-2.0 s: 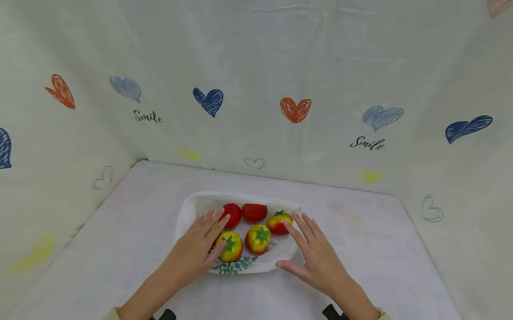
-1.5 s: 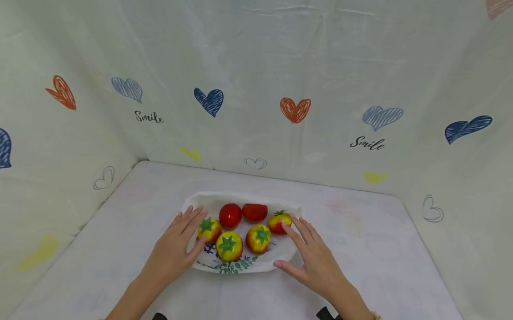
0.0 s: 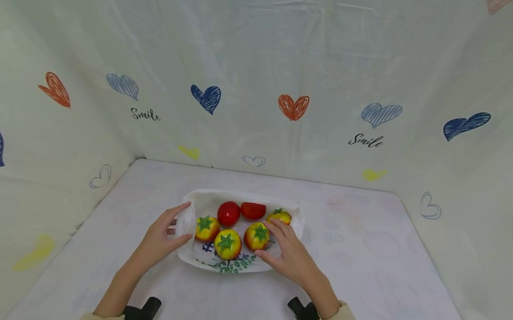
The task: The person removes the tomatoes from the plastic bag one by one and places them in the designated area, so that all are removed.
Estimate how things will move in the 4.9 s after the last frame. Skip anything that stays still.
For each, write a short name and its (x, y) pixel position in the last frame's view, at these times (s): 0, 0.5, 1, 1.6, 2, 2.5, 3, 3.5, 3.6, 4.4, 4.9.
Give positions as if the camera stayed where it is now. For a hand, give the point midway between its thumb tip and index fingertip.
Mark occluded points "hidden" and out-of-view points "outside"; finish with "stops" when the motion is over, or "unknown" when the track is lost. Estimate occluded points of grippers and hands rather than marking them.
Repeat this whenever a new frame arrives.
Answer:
yellow-red tomato with green stem: (256, 237) (256, 237) (256, 237) (250, 239) (249, 240) (248, 240) (250, 239) (253, 238) (255, 237) (274, 233) (287, 231)
right hand: (257, 240) (259, 237) (254, 235) (243, 239) (242, 242) (243, 242) (243, 241) (247, 240) (248, 239) (268, 235) (283, 232)

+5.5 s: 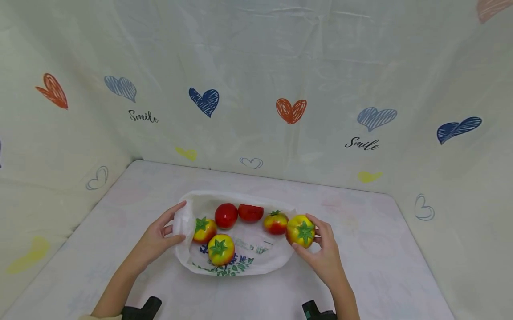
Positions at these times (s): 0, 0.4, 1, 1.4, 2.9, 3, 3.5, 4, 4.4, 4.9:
yellow-red tomato with green stem: (301, 231) (310, 231) (316, 233) stops
right hand: (299, 232) (309, 232) (315, 233) (315, 232) (323, 236) (323, 239) (320, 249) (314, 254) (304, 252) (281, 251)

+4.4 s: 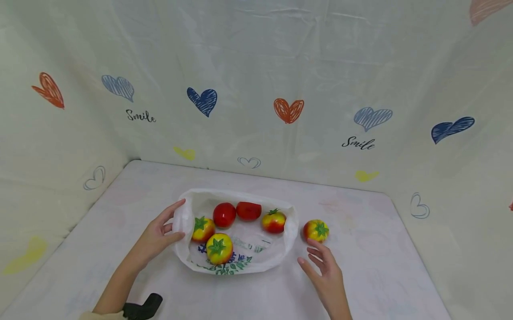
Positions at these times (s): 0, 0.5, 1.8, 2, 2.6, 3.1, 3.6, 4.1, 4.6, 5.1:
right hand: (302, 250) (279, 250) (225, 250) (222, 250) (217, 249) (210, 251) stops

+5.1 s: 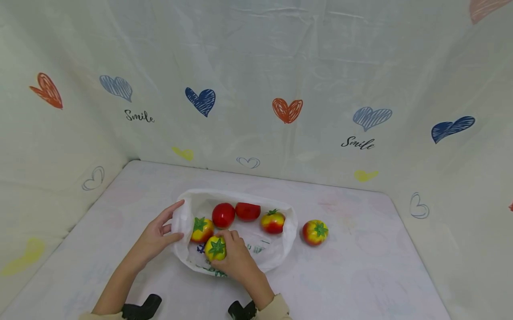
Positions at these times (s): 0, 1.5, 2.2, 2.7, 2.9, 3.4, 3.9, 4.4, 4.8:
yellow-red tomato with green stem: (216, 250) (233, 245) (247, 246) (258, 246) (261, 247) (270, 250) (285, 248) (303, 247) (314, 247)
right hand: (209, 252) (227, 247) (239, 248) (252, 247) (255, 249) (264, 250) (283, 249) (302, 248) (314, 249)

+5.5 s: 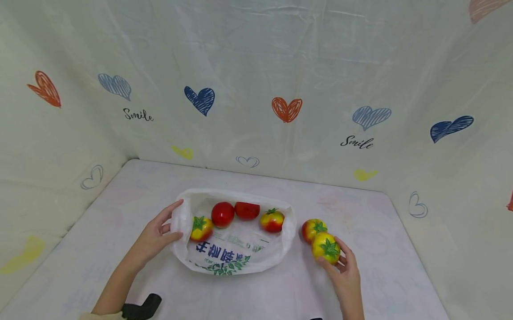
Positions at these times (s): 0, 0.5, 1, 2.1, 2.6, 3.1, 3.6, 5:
right hand: (327, 248) (334, 250) (336, 253) (335, 251) (336, 250) (339, 251) (339, 248) (275, 236)

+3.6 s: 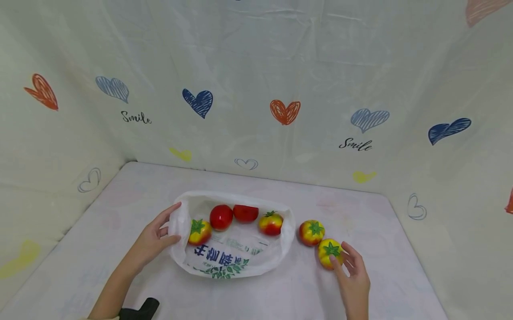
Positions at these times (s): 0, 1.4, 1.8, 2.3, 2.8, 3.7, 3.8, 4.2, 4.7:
yellow-red tomato with green stem: (271, 224) (271, 224) (271, 224) (271, 224) (267, 221) (255, 228) (254, 229) stops
right hand: (338, 250) (274, 239) (263, 233) (259, 225) (258, 221) (252, 225) (251, 226) (247, 228) (246, 230)

